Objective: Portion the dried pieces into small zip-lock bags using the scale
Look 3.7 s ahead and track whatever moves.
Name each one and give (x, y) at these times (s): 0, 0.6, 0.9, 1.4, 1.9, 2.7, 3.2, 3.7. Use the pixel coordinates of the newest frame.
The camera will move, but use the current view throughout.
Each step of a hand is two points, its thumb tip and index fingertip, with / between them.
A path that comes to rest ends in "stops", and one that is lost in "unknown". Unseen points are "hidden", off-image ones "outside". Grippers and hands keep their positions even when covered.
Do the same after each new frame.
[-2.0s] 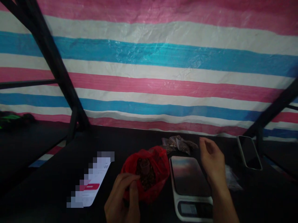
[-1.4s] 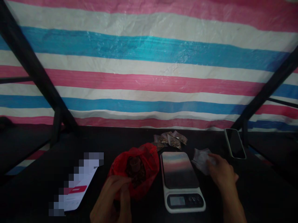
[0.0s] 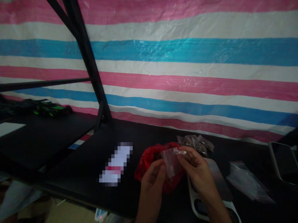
small clear zip-lock bag: (172, 162) (160, 159) (153, 162) (169, 186) (141, 175) (141, 168) stops
left hand: (165, 164)/(167, 161) (159, 168)/(158, 171) (155, 170)/(157, 172) (169, 179)/(170, 170) (148, 166)/(142, 162) (149, 157)/(147, 161) (147, 157)/(145, 159) (147, 158)/(146, 160)
right hand: (177, 155)/(177, 150) (166, 164)/(168, 160) (159, 163)/(161, 164) (169, 177)/(172, 179) (160, 158)/(158, 157) (158, 162)/(152, 153) (155, 166)/(150, 157) (155, 165)/(153, 154)

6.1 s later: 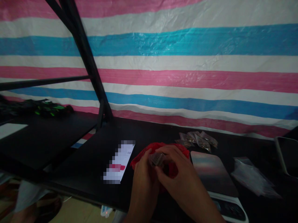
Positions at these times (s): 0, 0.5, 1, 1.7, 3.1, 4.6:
small clear zip-lock bag: (152, 165) (154, 165) (153, 167) (153, 165) (143, 169) (144, 166)
left hand: (158, 166)/(150, 150) (159, 168)/(153, 153) (157, 167)/(152, 151) (156, 165)/(150, 150) (145, 164)/(144, 158) (150, 157)/(144, 156)
right hand: (160, 168)/(152, 155) (162, 164)/(156, 155) (159, 161)/(151, 150) (158, 164)/(149, 150) (159, 167)/(157, 163) (165, 162)/(160, 154)

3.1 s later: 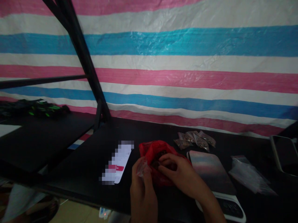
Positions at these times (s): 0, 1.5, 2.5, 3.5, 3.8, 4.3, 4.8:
small clear zip-lock bag: (142, 169) (143, 166) (148, 165) (164, 171) (170, 166) (172, 166) (178, 167)
small clear scoop cup: (157, 164) (163, 158) (152, 156) hidden hidden hidden hidden
left hand: (145, 164)/(143, 159) (149, 157)/(143, 156) (152, 164)/(147, 152) (159, 164)/(163, 153) (166, 160)/(168, 160) (170, 157)/(170, 162) (175, 161)/(174, 164)
right hand: (159, 167)/(156, 163) (164, 162)/(159, 154) (155, 164)/(151, 152) (168, 159)/(165, 162) (176, 153)/(171, 156) (178, 159)/(174, 160) (181, 152)/(178, 155)

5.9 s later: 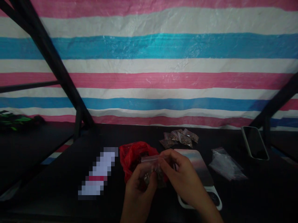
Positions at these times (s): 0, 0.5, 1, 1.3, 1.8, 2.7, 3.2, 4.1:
small clear zip-lock bag: (154, 171) (157, 165) (153, 169) (152, 171) (154, 169) (116, 171) (101, 174) (108, 171)
left hand: (158, 170)/(156, 168) (159, 167)/(158, 164) (151, 164)/(153, 166) (152, 163)/(152, 171) (153, 162)/(154, 164) (120, 163)/(114, 166) (108, 167)/(100, 168) (117, 164)/(107, 166)
right hand: (158, 158)/(156, 162) (162, 149)/(161, 156) (158, 160)/(156, 164) (158, 161)/(155, 165) (159, 160)/(156, 162) (150, 159)/(141, 158) (152, 160)/(145, 149) (155, 161)/(142, 147)

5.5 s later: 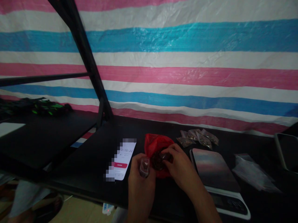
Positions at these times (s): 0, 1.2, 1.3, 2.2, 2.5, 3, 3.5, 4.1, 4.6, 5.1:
small clear zip-lock bag: (144, 167) (142, 164) (140, 164) (152, 165) (154, 164) (141, 160) (145, 162) (151, 163) (151, 162) (142, 160)
small clear scoop cup: (165, 158) (163, 158) (162, 157) (160, 156) (162, 154) (166, 147) (165, 160) (166, 152) (157, 152) (165, 161)
red plastic bag of dried pieces: (160, 156) (165, 159) (165, 160) (170, 166) stops
left hand: (153, 163)/(147, 157) (153, 159)/(143, 153) (152, 159)/(142, 153) (154, 164)/(151, 154) (159, 164)/(153, 153) (149, 156)/(141, 152) (151, 151)/(145, 152) (157, 158)/(151, 153) (155, 159)/(149, 151) (149, 154)/(148, 153)
right hand: (166, 163)/(159, 157) (163, 159)/(160, 155) (164, 156)/(161, 154) (159, 164)/(155, 152) (161, 161)/(157, 148) (166, 151)/(164, 141) (163, 161)/(159, 157) (170, 151)/(167, 147) (162, 158)/(157, 149) (169, 165)/(162, 160)

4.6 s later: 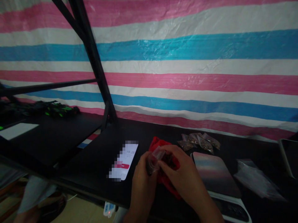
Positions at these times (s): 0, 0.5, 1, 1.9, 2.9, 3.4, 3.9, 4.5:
small clear zip-lock bag: (152, 164) (143, 161) (144, 162) (151, 163) (171, 160) (218, 173) stops
small clear scoop cup: (158, 154) (166, 164) (163, 160) (166, 153) (166, 162) (166, 166) stops
left hand: (156, 161)/(151, 153) (150, 156)/(149, 155) (151, 156)/(146, 151) (158, 158)/(152, 154) (168, 165)/(166, 151) (161, 170)/(166, 161) (164, 174)/(170, 171) (161, 172)/(167, 170)
right hand: (162, 160)/(158, 151) (169, 168)/(163, 162) (165, 157)/(163, 156) (166, 156)/(164, 149) (182, 152)/(181, 157) (226, 158)/(222, 161) (240, 160)/(230, 161) (232, 157)/(225, 160)

